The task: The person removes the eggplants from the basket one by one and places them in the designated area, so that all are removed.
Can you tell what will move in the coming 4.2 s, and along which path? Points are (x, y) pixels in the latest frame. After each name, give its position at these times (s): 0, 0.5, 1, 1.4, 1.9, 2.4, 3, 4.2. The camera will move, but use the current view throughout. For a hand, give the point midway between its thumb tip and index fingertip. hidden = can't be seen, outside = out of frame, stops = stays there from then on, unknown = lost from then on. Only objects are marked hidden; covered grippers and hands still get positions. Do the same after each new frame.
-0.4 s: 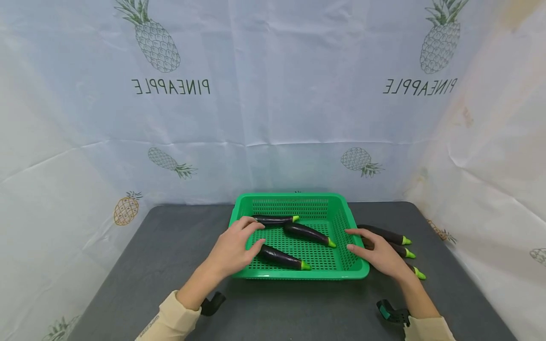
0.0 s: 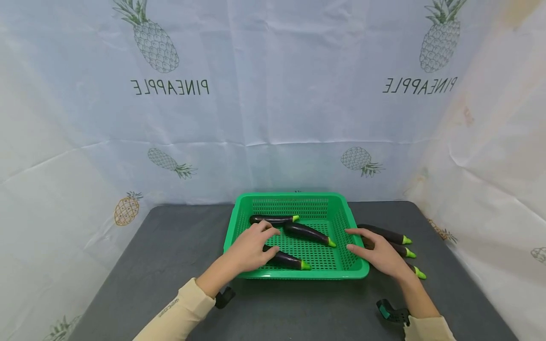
dark purple eggplant: (285, 260) (285, 260) (290, 261) (290, 258) (289, 251) (281, 247) (264, 234) (204, 217)
left hand: (280, 245) (287, 248) (291, 261) (291, 262) (291, 256) (284, 250) (263, 238) (204, 219)

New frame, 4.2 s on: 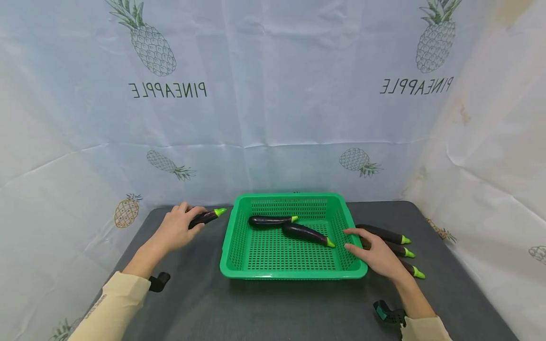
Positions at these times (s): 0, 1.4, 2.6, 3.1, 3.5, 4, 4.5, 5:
dark purple eggplant: (202, 219) (211, 238) stops
left hand: (203, 220) (213, 238) (237, 206) (267, 199) (288, 198) (304, 202) (319, 224) (323, 241)

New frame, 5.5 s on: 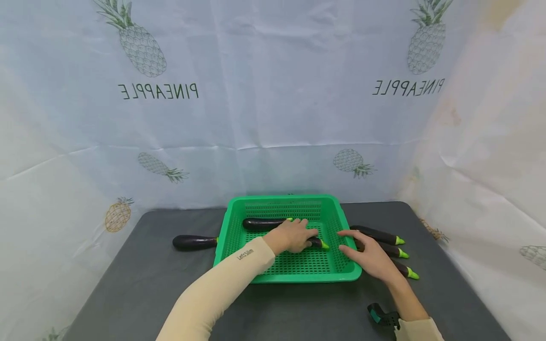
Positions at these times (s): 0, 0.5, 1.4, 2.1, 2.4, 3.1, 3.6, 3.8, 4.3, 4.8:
dark purple eggplant: (307, 241) (302, 232) (268, 221) (230, 212) (215, 215) (197, 237) (197, 253) stops
left hand: (316, 242) (309, 234) (270, 221) (233, 217) (218, 217) (200, 239) (205, 254) (207, 255) (205, 253) (206, 237)

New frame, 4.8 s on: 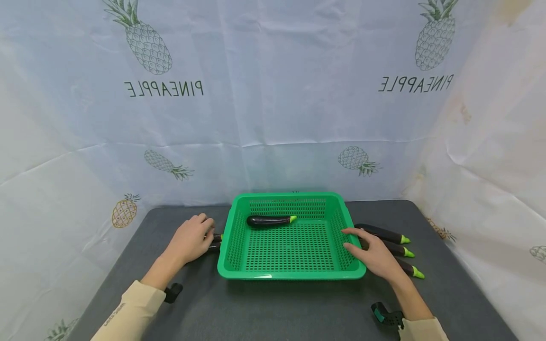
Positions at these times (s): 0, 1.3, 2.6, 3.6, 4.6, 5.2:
dark purple eggplant: (270, 221) (270, 221) (277, 221) (276, 224) (275, 226) (258, 225)
left hand: (211, 234) (263, 208) (283, 220) (284, 227) (277, 231) (258, 228)

